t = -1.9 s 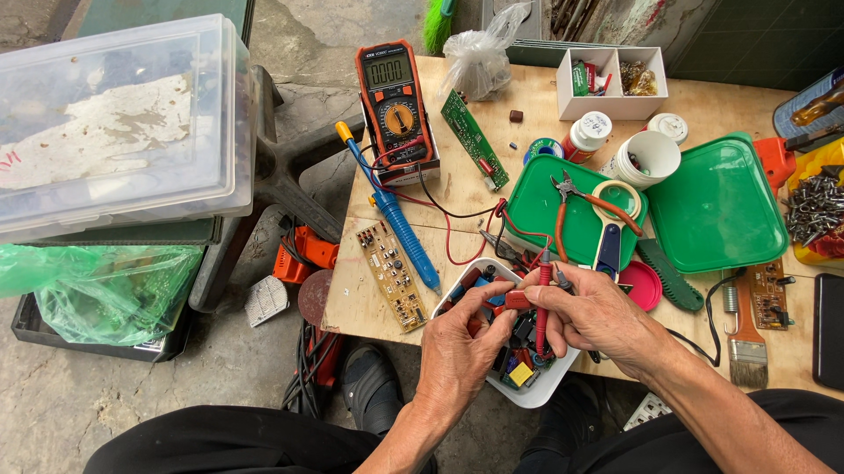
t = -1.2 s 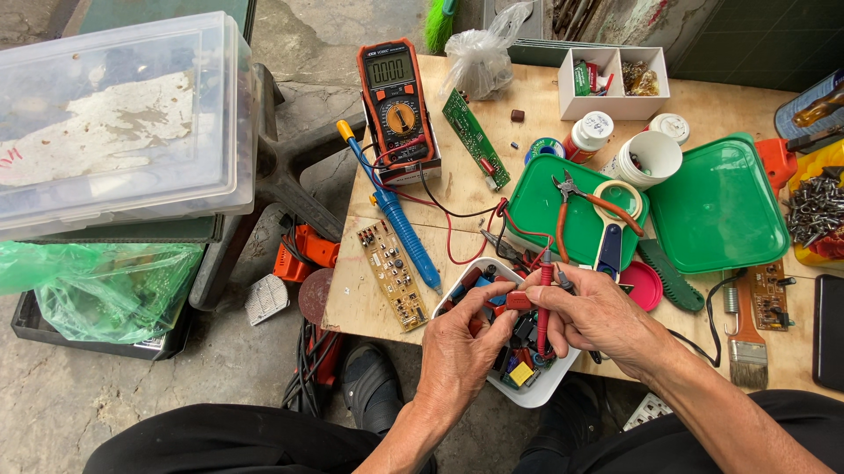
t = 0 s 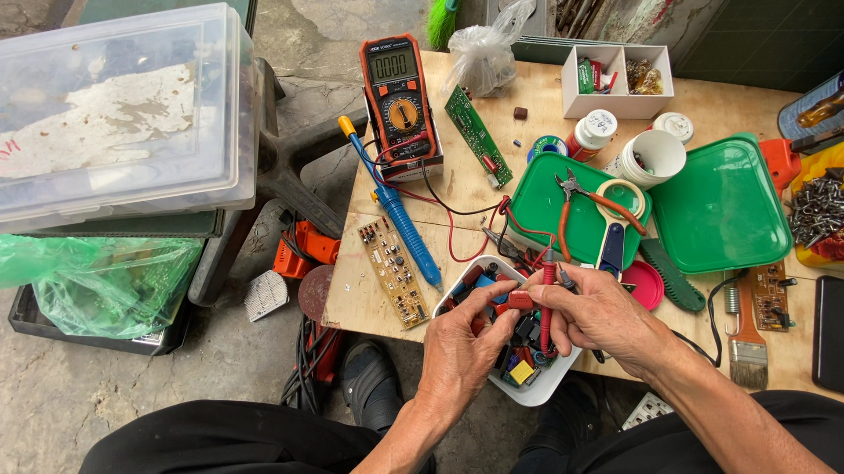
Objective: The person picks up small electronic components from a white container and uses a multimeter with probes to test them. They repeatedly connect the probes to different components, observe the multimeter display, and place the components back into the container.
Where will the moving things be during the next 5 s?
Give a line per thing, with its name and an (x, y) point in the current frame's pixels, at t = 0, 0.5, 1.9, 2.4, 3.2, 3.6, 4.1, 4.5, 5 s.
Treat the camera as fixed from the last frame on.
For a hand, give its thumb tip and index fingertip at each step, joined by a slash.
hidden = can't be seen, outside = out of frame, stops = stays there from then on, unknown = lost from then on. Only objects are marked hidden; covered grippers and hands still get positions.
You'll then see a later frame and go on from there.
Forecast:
left hand: (514, 314)/(518, 286) (514, 315)/(518, 286) (514, 316)/(518, 289) (516, 318)/(519, 289) (519, 320)/(518, 296) (520, 318)/(517, 296) (519, 317)/(515, 296) (530, 314)/(524, 297) (500, 292)/(505, 286)

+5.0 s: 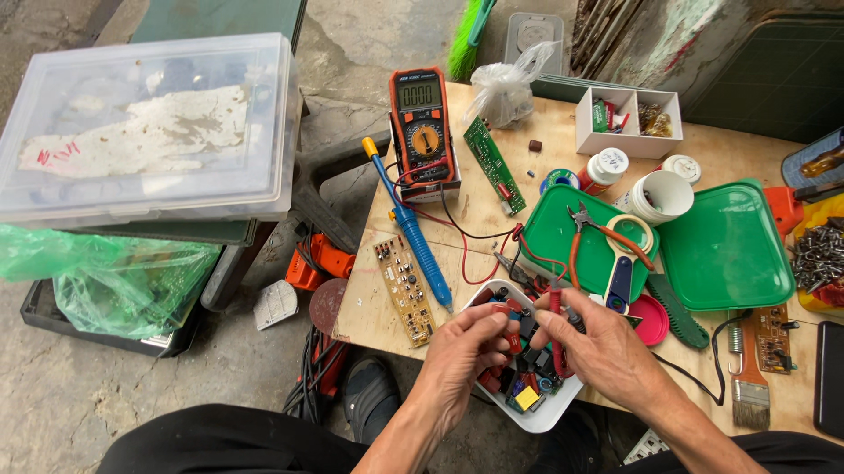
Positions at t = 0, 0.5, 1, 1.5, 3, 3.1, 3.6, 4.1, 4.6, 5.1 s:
red multimeter probe: (555, 325) (523, 344) (520, 351) stops
black multimeter probe: (574, 319) (542, 345) (532, 351) (544, 300) (550, 338) stops
large red-brown film capacitor: (510, 328) (486, 297) (493, 301) (498, 300) (502, 312) stops
left hand: (504, 316)/(508, 311) (491, 300)/(492, 297) (512, 311)/(497, 297) (517, 315)/(499, 295) (517, 324)/(507, 309) stops
right hand: (539, 316)/(534, 326) (511, 347)/(524, 376) (502, 353)/(516, 376) (554, 293)/(525, 300) (532, 313)/(513, 300) stops

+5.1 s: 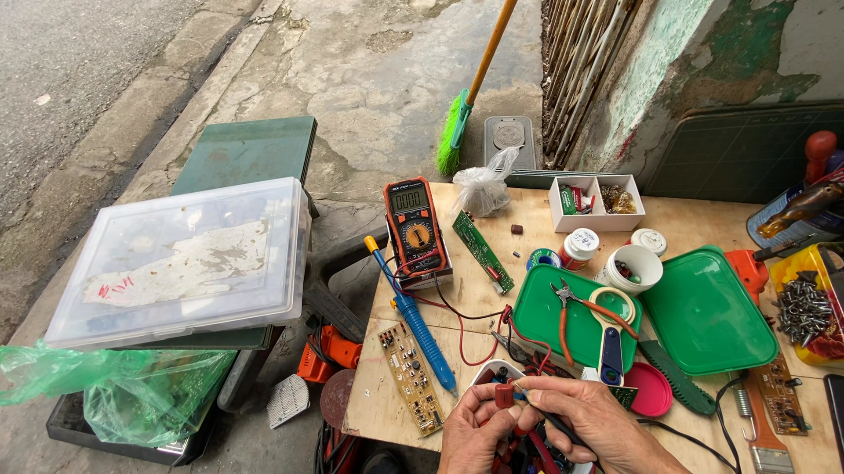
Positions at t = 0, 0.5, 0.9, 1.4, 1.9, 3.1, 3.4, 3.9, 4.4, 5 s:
red multimeter probe: (533, 437) (534, 438) (534, 436) (535, 437) (541, 444) (581, 375) (580, 375) (565, 388) (559, 398) (561, 400)
black multimeter probe: (555, 421) (557, 422) (557, 421) (558, 423) (560, 424) (598, 388) (596, 389) (572, 401) (560, 413) (561, 414)
left hand: (519, 406)/(509, 393) (519, 407)/(510, 394) (519, 407)/(510, 393) (519, 409)/(511, 394) (525, 411)/(512, 400) (541, 456)/(542, 420) (541, 460)/(537, 438) (531, 445)/(515, 448) (513, 438)/(526, 426) (513, 436)/(502, 444)
right hand: (530, 395)/(512, 384) (532, 395)/(514, 382) (533, 395)/(514, 384) (534, 396)/(516, 384) (541, 402)/(527, 398) (583, 392)/(587, 414) (580, 393)/(574, 402) (561, 408)/(563, 411) (562, 423)/(565, 413) (566, 422)/(576, 422)

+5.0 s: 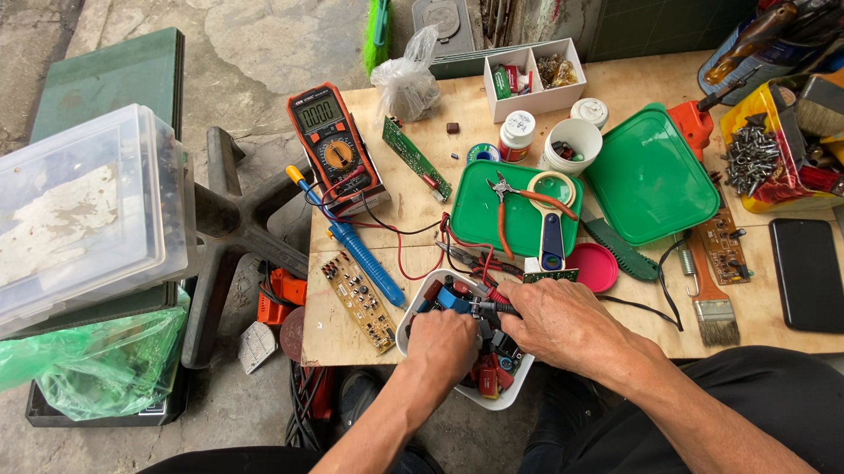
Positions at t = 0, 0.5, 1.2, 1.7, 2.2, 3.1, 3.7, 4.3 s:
left hand: (471, 335)/(462, 344) (469, 353)/(466, 337) (470, 347)/(477, 337) (461, 332)/(459, 332) (471, 325)/(479, 321) (486, 339)/(478, 333) (493, 329)/(478, 329) (488, 320)/(481, 327)
right hand: (507, 315)/(518, 313) (505, 310)/(518, 310) (509, 311)/(519, 304) (507, 312)/(515, 302) (507, 314)/(511, 301) (520, 315)/(512, 296) stops

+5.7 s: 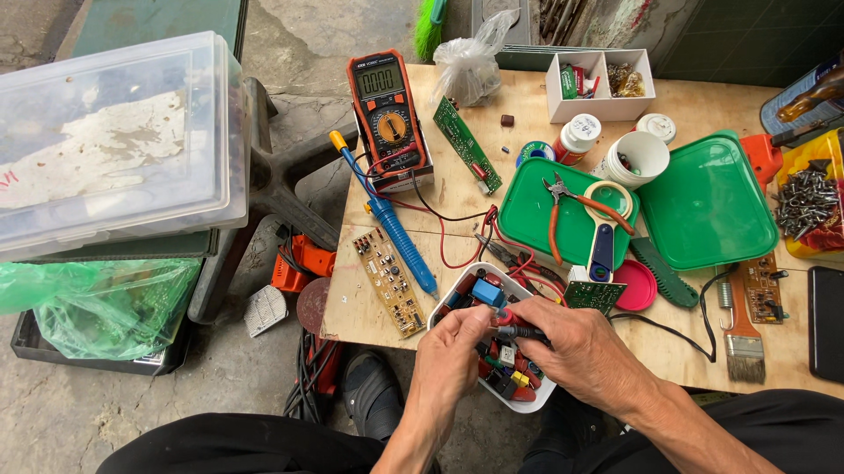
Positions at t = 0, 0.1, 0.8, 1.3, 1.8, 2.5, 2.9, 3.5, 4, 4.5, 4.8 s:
red multimeter probe: (517, 319) (515, 325) (533, 302) (530, 299) (528, 299) (526, 299) (527, 300) (526, 300) (526, 301) (541, 315) (509, 293)
black multimeter probe: (525, 332) (522, 338) (545, 309) (541, 308) (539, 309) (537, 309) (537, 310) (537, 310) (537, 311) (548, 328) (517, 306)
left hand: (484, 306)/(494, 324) (492, 317)/(502, 318) (498, 330)/(501, 301) (495, 327)/(499, 301) (497, 332)/(499, 303) (498, 334)/(500, 303) (499, 333)/(500, 303) (499, 334)/(500, 303) (499, 333)/(500, 304) (480, 342)/(472, 308) (473, 336)/(450, 302)
right hand: (523, 339)/(506, 319) (518, 340)/(501, 320) (514, 312)/(507, 315) (511, 312)/(505, 314) (511, 313)/(504, 314) (510, 313)/(503, 314) (509, 314)/(503, 314) (510, 315)/(504, 315) (510, 315)/(504, 315) (526, 333)/(533, 344) (502, 309)/(496, 287)

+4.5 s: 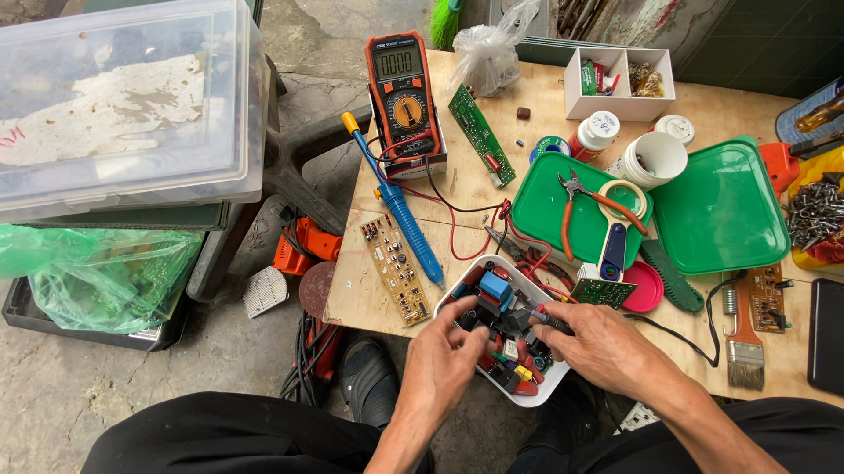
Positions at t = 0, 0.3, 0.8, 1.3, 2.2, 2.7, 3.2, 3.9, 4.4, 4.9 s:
red multimeter probe: (550, 311) (519, 287) (540, 297) (525, 283) (501, 299) (531, 309) (539, 316) (557, 296) (559, 299) (560, 310)
black multimeter probe: (557, 324) (525, 300) (539, 310) (527, 296) (501, 309) (532, 323) (538, 331) (562, 306) (562, 300) (565, 294)
left hand: (489, 334)/(480, 300) (480, 328)/(457, 293) (481, 326)/(463, 300) (511, 362)/(502, 311) (468, 321)/(457, 323) (476, 298)/(476, 300) (484, 300)/(474, 304) (502, 313)/(517, 320) (498, 306)/(514, 309) (503, 301)/(512, 287)
right hand: (534, 327)/(539, 338) (511, 302)/(505, 281) (537, 313)/(551, 312) (523, 303)/(517, 290) (504, 315)/(493, 279) (532, 325)/(536, 328) (552, 339)/(529, 310) (526, 306)/(511, 309) (525, 295)/(528, 315) (521, 295)/(540, 325)

